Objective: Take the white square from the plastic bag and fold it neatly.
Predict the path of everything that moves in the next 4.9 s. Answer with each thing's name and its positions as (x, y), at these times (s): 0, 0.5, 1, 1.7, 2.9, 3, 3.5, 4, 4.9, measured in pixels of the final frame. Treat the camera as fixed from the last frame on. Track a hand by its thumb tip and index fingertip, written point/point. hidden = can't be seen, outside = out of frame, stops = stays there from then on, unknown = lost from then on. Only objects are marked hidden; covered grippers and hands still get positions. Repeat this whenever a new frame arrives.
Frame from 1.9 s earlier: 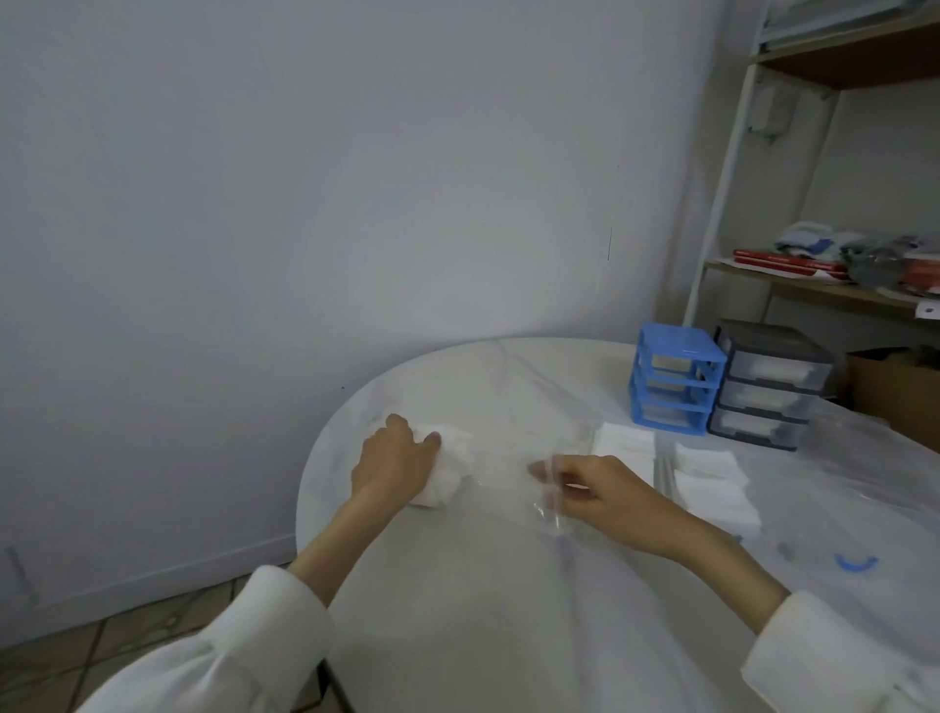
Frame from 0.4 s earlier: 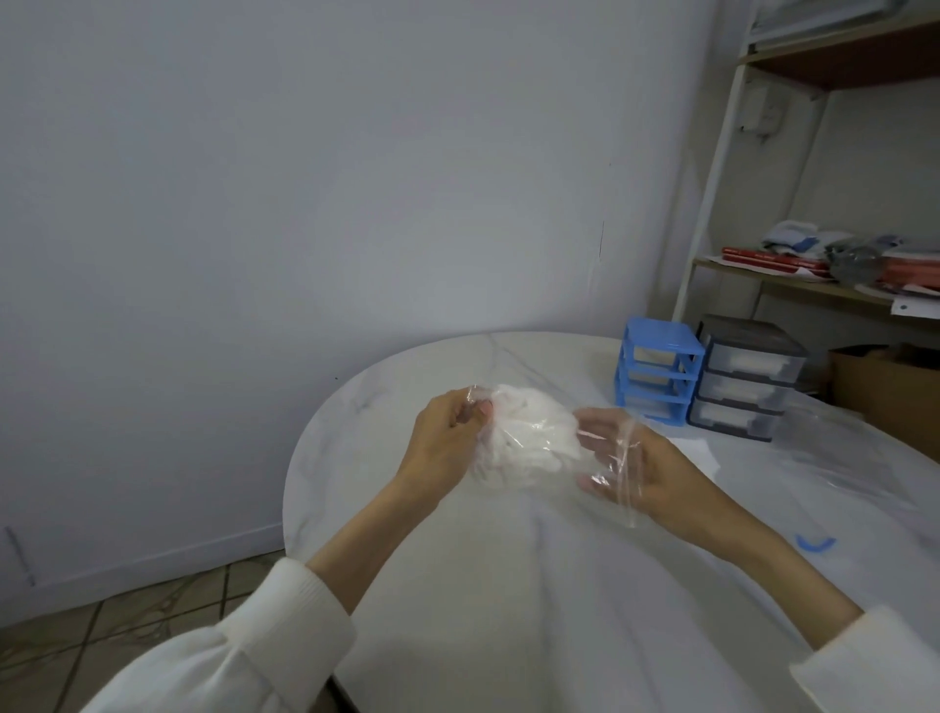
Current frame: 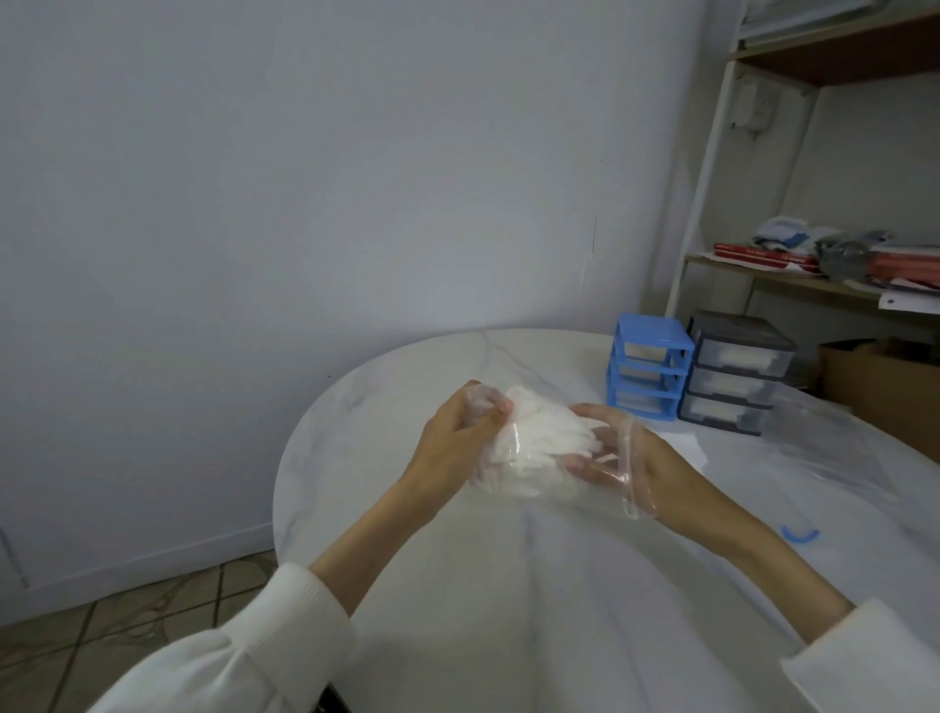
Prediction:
clear plastic bag of cotton pads: (540, 445) (550, 472) (539, 494) (515, 492) (473, 468) stops
stack of white cotton squares: hidden hidden hidden hidden (714, 542) (720, 540) (722, 558) (709, 543) (694, 476)
loose clump of white cotton squares: hidden hidden hidden hidden (690, 620) (683, 631) (696, 648) stops
left hand: (511, 395)/(505, 418) (550, 492)/(555, 430) (521, 481)/(529, 443) (542, 523)/(572, 444) (653, 536)/(658, 505) (657, 533)/(634, 532) (700, 512)/(693, 529) (684, 494)/(681, 508) (670, 440)/(664, 460)
right hand: (562, 464)/(561, 413) (556, 481)/(555, 440) (569, 513)/(562, 496) (573, 508)/(573, 456) (699, 514)/(705, 536) (705, 504)/(684, 521) (720, 512)/(731, 527) (751, 424)/(748, 423) (691, 456)/(700, 408)

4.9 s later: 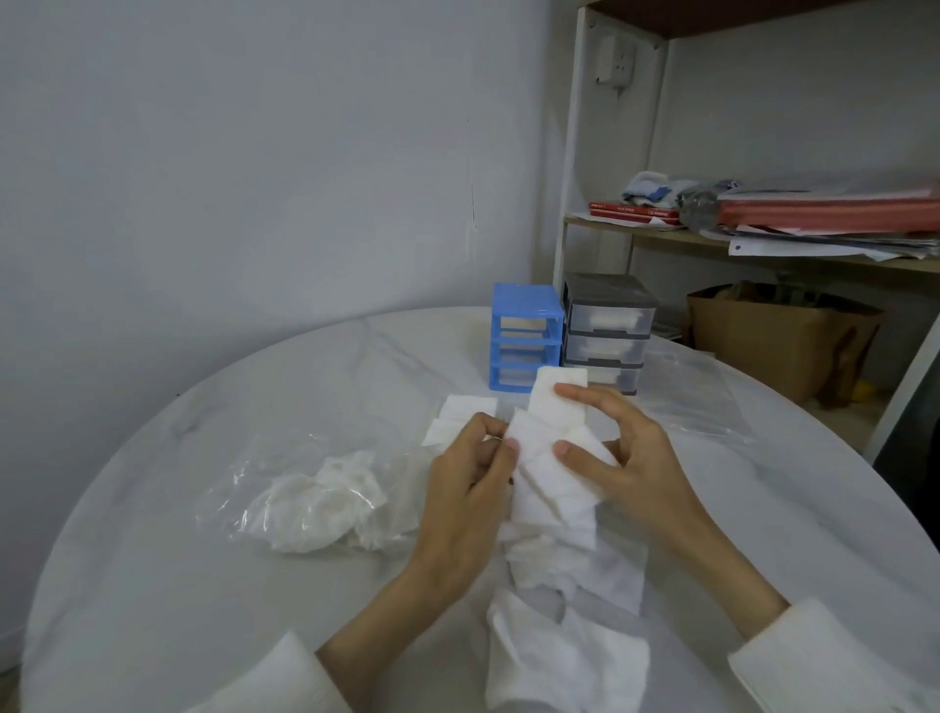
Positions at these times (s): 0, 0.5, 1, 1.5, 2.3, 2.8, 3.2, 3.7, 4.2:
stack of white cotton squares: (551, 463) (532, 429) (549, 446) (555, 453) (527, 447) (514, 456) (530, 448) (543, 447) (542, 449)
left hand: (519, 429)/(519, 450) (470, 420)/(485, 424) (510, 446)/(539, 442) (509, 450)/(541, 447) (501, 449)/(504, 439) (523, 464)/(547, 443) (514, 457)/(534, 412) (510, 466)/(504, 398) (505, 438)/(535, 421)
right hand: (550, 439)/(553, 386) (593, 407)/(597, 389) (579, 416)/(581, 401) (577, 419)/(584, 406) (614, 403)/(612, 392) (616, 406)/(605, 396) (582, 422)/(585, 400) (552, 445)/(579, 383) (546, 450)/(578, 380)

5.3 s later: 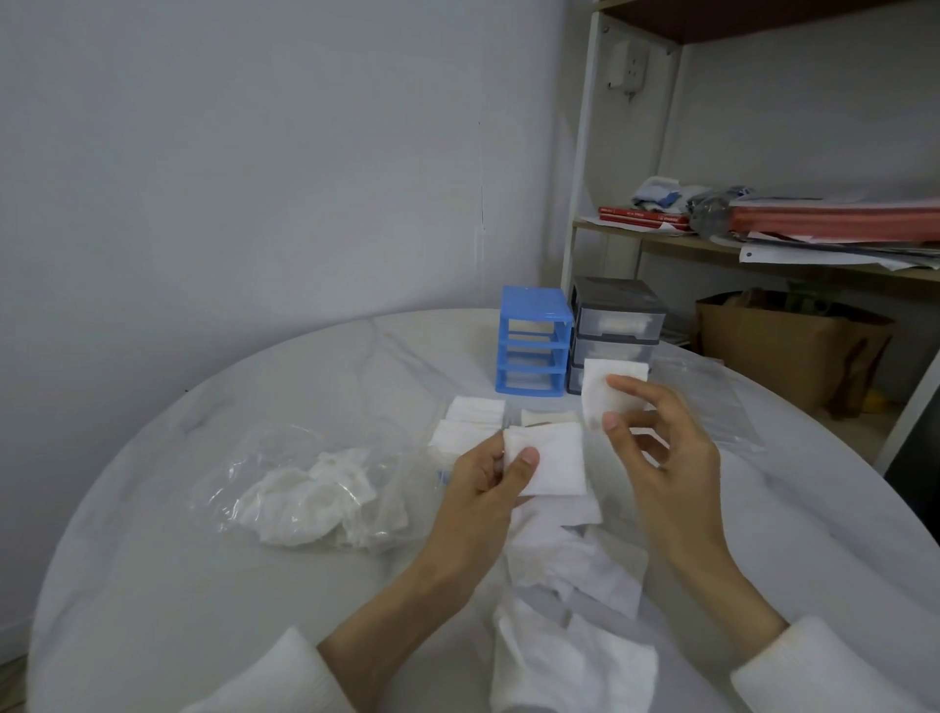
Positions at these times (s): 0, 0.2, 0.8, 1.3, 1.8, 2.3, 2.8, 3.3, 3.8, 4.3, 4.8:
stack of white cotton squares: (545, 459) (529, 454) (553, 462) (557, 470) (560, 468) (528, 439) (493, 429) (497, 434) (516, 447) (525, 456) (523, 465)
left hand: (533, 447)/(554, 434) (518, 443)/(542, 443) (526, 446)/(556, 441) (519, 445)/(554, 439) (526, 448)/(550, 438) (511, 428)/(532, 423) (477, 416)/(494, 416) (481, 421)/(498, 419) (498, 434)/(522, 433) (528, 455)/(533, 441) (526, 461)/(533, 444)
right hand: (602, 410)/(611, 379) (609, 409)/(612, 392) (558, 446)/(558, 440) (545, 456)/(562, 419) (545, 458)/(571, 421) (562, 448)/(572, 428) (536, 502)/(539, 479) (558, 468)/(566, 471) (587, 428)/(569, 438) (535, 490)/(557, 434) (567, 436)/(564, 435)

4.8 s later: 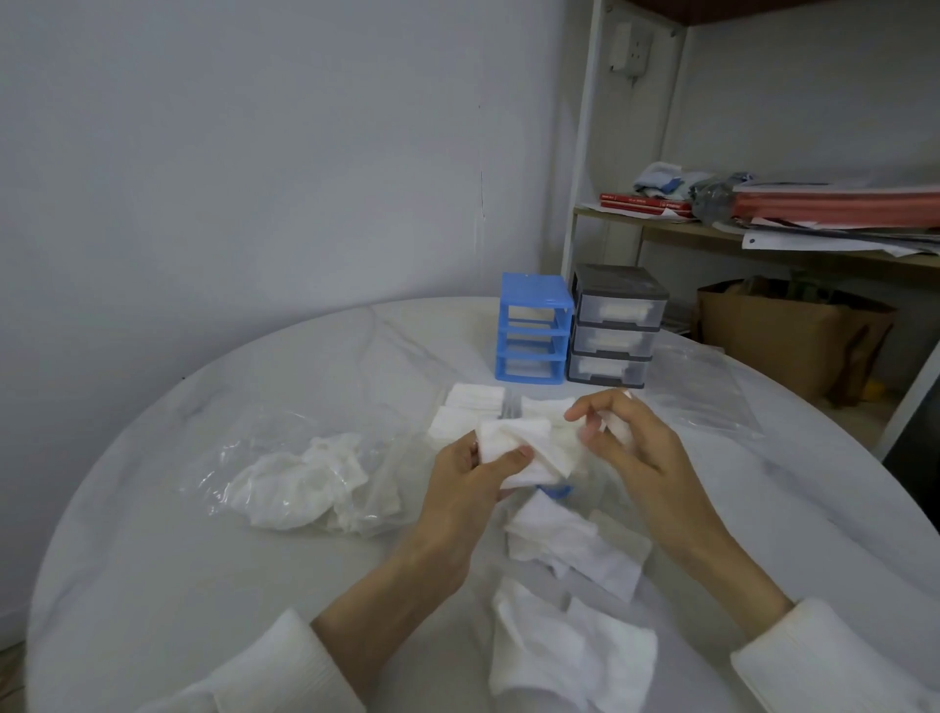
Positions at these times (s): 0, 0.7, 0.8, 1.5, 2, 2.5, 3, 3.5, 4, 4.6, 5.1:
stack of white cotton squares: (523, 451) (537, 443) (541, 443) (544, 451) (544, 450) (516, 438) (515, 444) (525, 451) (549, 451) stops
left hand: (526, 447)/(534, 430) (510, 422)/(533, 418) (513, 425)/(535, 419) (513, 415)/(543, 419) (536, 434)/(549, 418) (507, 419)/(513, 420) (510, 423)/(512, 438) (521, 431)/(528, 433) (512, 429)/(537, 426) (508, 429)/(538, 419) (512, 436)/(547, 421)
right hand: (567, 422)/(565, 421) (574, 411)/(571, 421) (566, 419)/(569, 423) (549, 435)/(572, 444) (555, 428)/(574, 433) (611, 417)/(607, 401) (558, 429)/(570, 408) (552, 452)/(585, 409) (549, 452)/(566, 420) (550, 447)/(570, 396) (547, 452)/(566, 404)

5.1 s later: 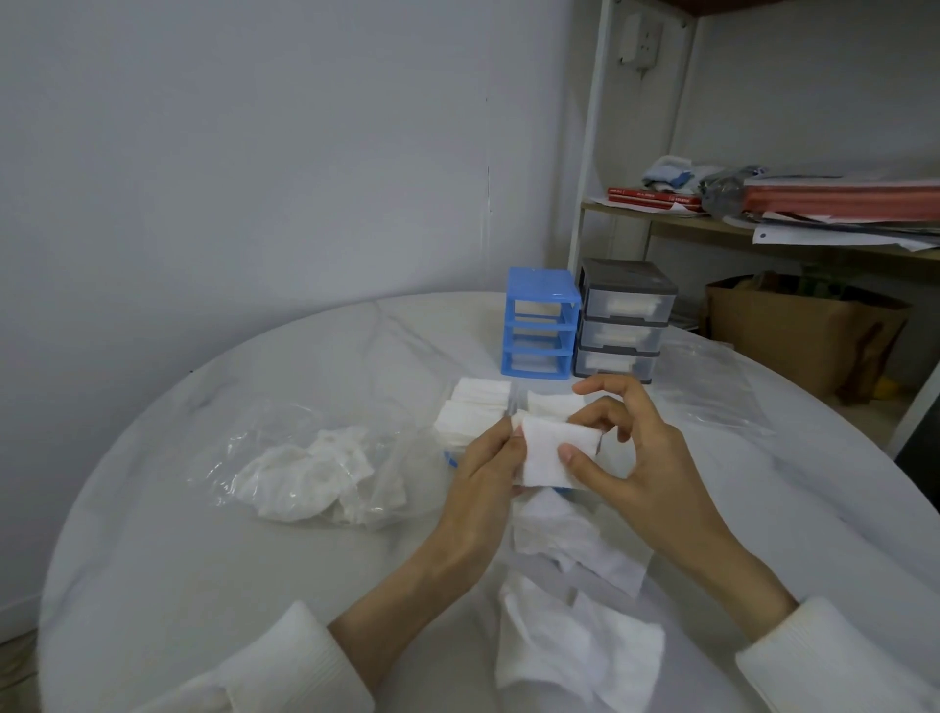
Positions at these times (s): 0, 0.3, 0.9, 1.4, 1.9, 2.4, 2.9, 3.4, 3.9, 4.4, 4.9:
stack of white cotton squares: (557, 451) (556, 451) (555, 448) (571, 437) (661, 421) (687, 449) (680, 457) (679, 469) (679, 469) (679, 469) hidden
small bunch of white cotton squares: (577, 538) (577, 538) (577, 538) (577, 538) (577, 538) (577, 538) (577, 538) (577, 538) (561, 524) (557, 514) (571, 449)
left hand: (518, 431)/(554, 415) (520, 434)/(554, 419) (542, 421)/(557, 435) (540, 428)/(541, 418) (587, 452)/(627, 437) (652, 471)/(671, 438) (663, 489)/(668, 444) (593, 443)/(634, 445) (547, 536)/(578, 508) (526, 513)/(549, 495) (538, 445)/(528, 424)
right hand: (553, 446)/(573, 398) (553, 444)/(575, 391) (549, 441)/(549, 409) (583, 416)/(582, 408) (671, 399)/(664, 389) (688, 420)/(671, 417) (671, 428)/(669, 426) (655, 430)/(650, 434) (590, 528)/(582, 518) (603, 546)/(580, 498) (609, 447)/(641, 422)

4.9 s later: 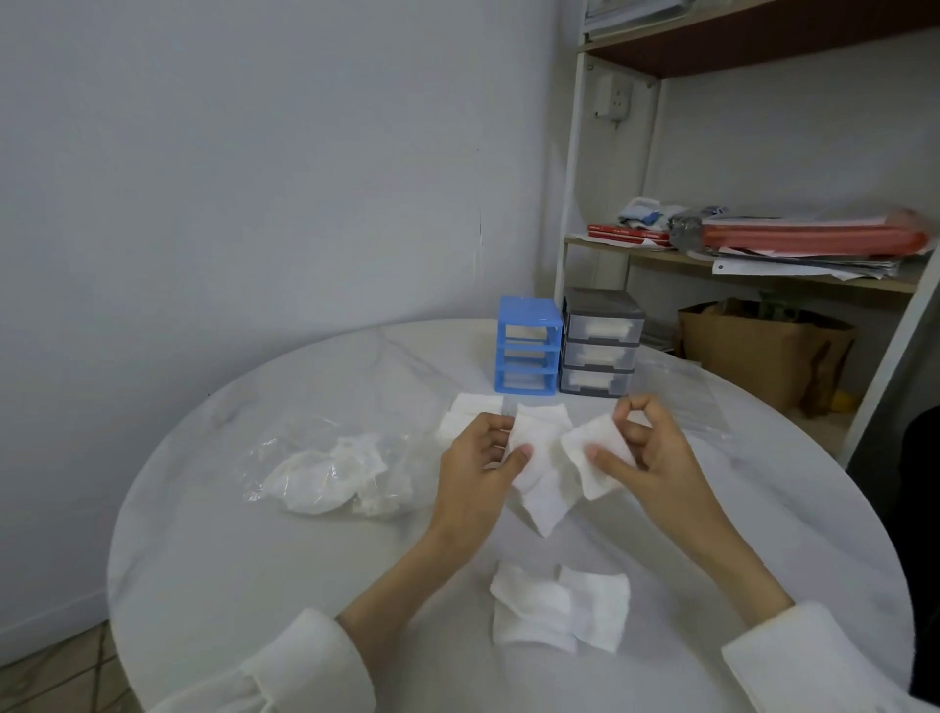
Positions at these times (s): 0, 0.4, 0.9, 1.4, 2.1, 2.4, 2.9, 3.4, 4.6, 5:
single white cotton square: (548, 506) (557, 507) (560, 507) (562, 508) (589, 535) stops
left hand: (526, 445)/(518, 427) (533, 438)/(536, 425) (535, 436)/(523, 424) (539, 438)/(539, 412) (535, 444)/(538, 408) (529, 432)/(545, 413) (543, 447)/(541, 416) (542, 440)/(548, 426) (549, 433)/(556, 427) (553, 440)/(556, 426)
right hand: (585, 443)/(608, 420) (553, 436)/(567, 417) (562, 433)/(574, 421) (568, 429)/(579, 427) (578, 423)/(582, 416) (579, 426)/(589, 424) (577, 426)/(591, 430) (567, 435)/(594, 438) (545, 453)/(550, 421) (557, 435)/(555, 424)

